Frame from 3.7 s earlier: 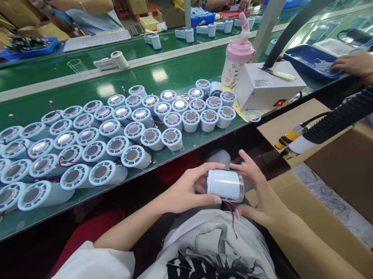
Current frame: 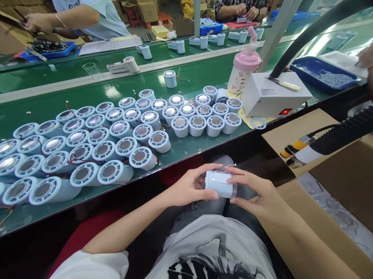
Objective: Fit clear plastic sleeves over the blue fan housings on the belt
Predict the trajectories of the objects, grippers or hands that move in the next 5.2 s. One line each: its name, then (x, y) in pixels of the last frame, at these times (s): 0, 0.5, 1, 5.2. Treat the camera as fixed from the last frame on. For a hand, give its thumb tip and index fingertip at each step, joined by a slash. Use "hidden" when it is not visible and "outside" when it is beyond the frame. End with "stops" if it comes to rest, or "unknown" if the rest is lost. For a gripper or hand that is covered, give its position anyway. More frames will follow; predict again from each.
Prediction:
blue fan housing: (219, 184) (223, 191) (223, 192) (178, 72)
clear plastic sleeve: (228, 185) (234, 192) (232, 193) (178, 74)
blue fan housing: (159, 141) (159, 141) (159, 141) (196, 165)
left hand: (220, 200)/(224, 167) (220, 215)/(231, 174) (220, 217)/(232, 176) (192, 153)/(197, 155)
right hand: (232, 198)/(227, 182) (237, 203)/(232, 180) (237, 193)/(232, 180) (277, 202)/(256, 197)

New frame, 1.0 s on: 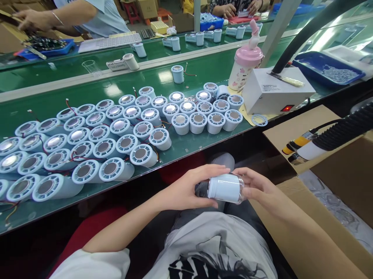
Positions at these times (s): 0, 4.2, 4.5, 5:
blue fan housing: (224, 188) (177, 67) stops
clear plastic sleeve: (233, 189) (177, 68) stops
blue fan housing: (160, 139) (197, 162) (206, 181) (214, 176)
clear plastic sleeve: hidden (277, 201) (235, 182) (236, 182)
left hand: (220, 213)/(233, 172) (192, 149)/(197, 151) (204, 165)/(214, 174) (223, 194)/(222, 165)
right hand: (238, 189)/(232, 177) (278, 199)/(257, 194) (231, 192)/(223, 170) (232, 182)/(232, 190)

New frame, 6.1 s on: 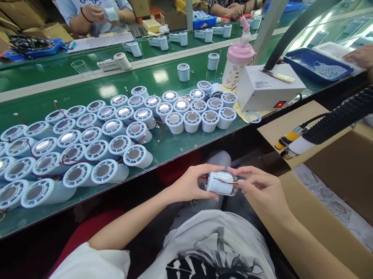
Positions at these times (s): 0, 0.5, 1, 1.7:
left hand: (221, 203)/(225, 169) (220, 209)/(225, 168) (218, 215)/(228, 173) (216, 214)/(228, 174)
right hand: (238, 181)/(241, 195) (233, 201)/(230, 181) (236, 199)/(231, 177) (235, 178)/(228, 182)

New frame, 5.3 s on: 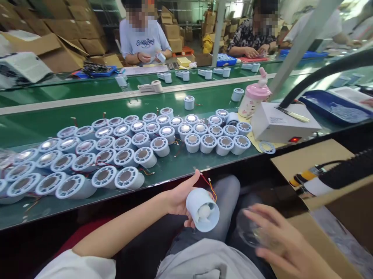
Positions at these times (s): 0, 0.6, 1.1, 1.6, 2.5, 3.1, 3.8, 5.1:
blue fan housing: (203, 209) (224, 206) (232, 208) (234, 209) (233, 219) (235, 227) (301, 206) (267, 237)
clear plastic sleeve: hidden (237, 216) (241, 212) (242, 212) (243, 224) (245, 231) (294, 212) (274, 245)
left hand: (203, 174)/(208, 203) (229, 217)/(230, 203) (232, 230)/(237, 195) (235, 234)/(239, 194) (233, 243)/(239, 200) (228, 258)/(244, 209) (314, 206)/(311, 192) (255, 263)/(283, 221)

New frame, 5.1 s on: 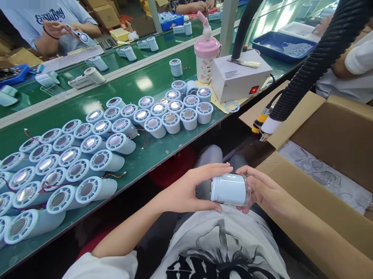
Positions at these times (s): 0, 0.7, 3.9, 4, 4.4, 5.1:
blue fan housing: (228, 190) (226, 191) (142, 83) stops
clear plastic sleeve: (240, 191) (236, 191) (142, 86) stops
blue fan housing: (96, 189) (96, 189) (138, 203) (159, 212) (173, 184) (180, 175)
clear plastic sleeve: hidden hidden (205, 195) (202, 178) (210, 173) (208, 173)
left hand: (222, 215)/(237, 171) (223, 213)/(231, 173) (155, 171)/(177, 190) (185, 176)/(194, 187) (196, 179)/(201, 176) (202, 190)/(203, 162)
right hand: (244, 176)/(235, 179) (236, 169)/(230, 207) (210, 201)/(195, 192) (203, 189)/(187, 180) (210, 183)/(206, 184) (212, 185)/(206, 176)

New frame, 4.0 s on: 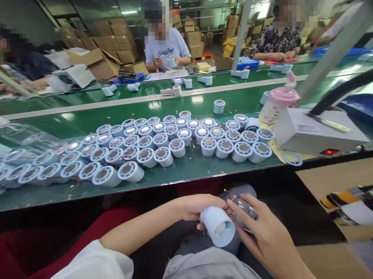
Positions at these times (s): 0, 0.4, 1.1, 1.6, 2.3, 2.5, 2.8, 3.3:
blue fan housing: (217, 226) (239, 209) (251, 206) (256, 214) (258, 220) (258, 222) (259, 225) (264, 222)
clear plastic sleeve: (243, 213) (251, 212) (254, 213) (260, 224) (261, 229) (262, 231) (262, 232) (262, 229)
left hand: (229, 201)/(229, 217) (239, 211)/(244, 210) (245, 227)/(250, 197) (242, 245)/(256, 202) (241, 248)/(261, 208) (240, 248)/(261, 210) (242, 251)/(264, 215) (247, 247)/(258, 207)
right hand: (240, 226)/(228, 205) (247, 223)/(243, 222) (255, 229)/(251, 214) (262, 237)/(258, 212) (267, 222)/(257, 215) (268, 215)/(257, 224) (264, 209)/(250, 236) (270, 243)/(272, 217)

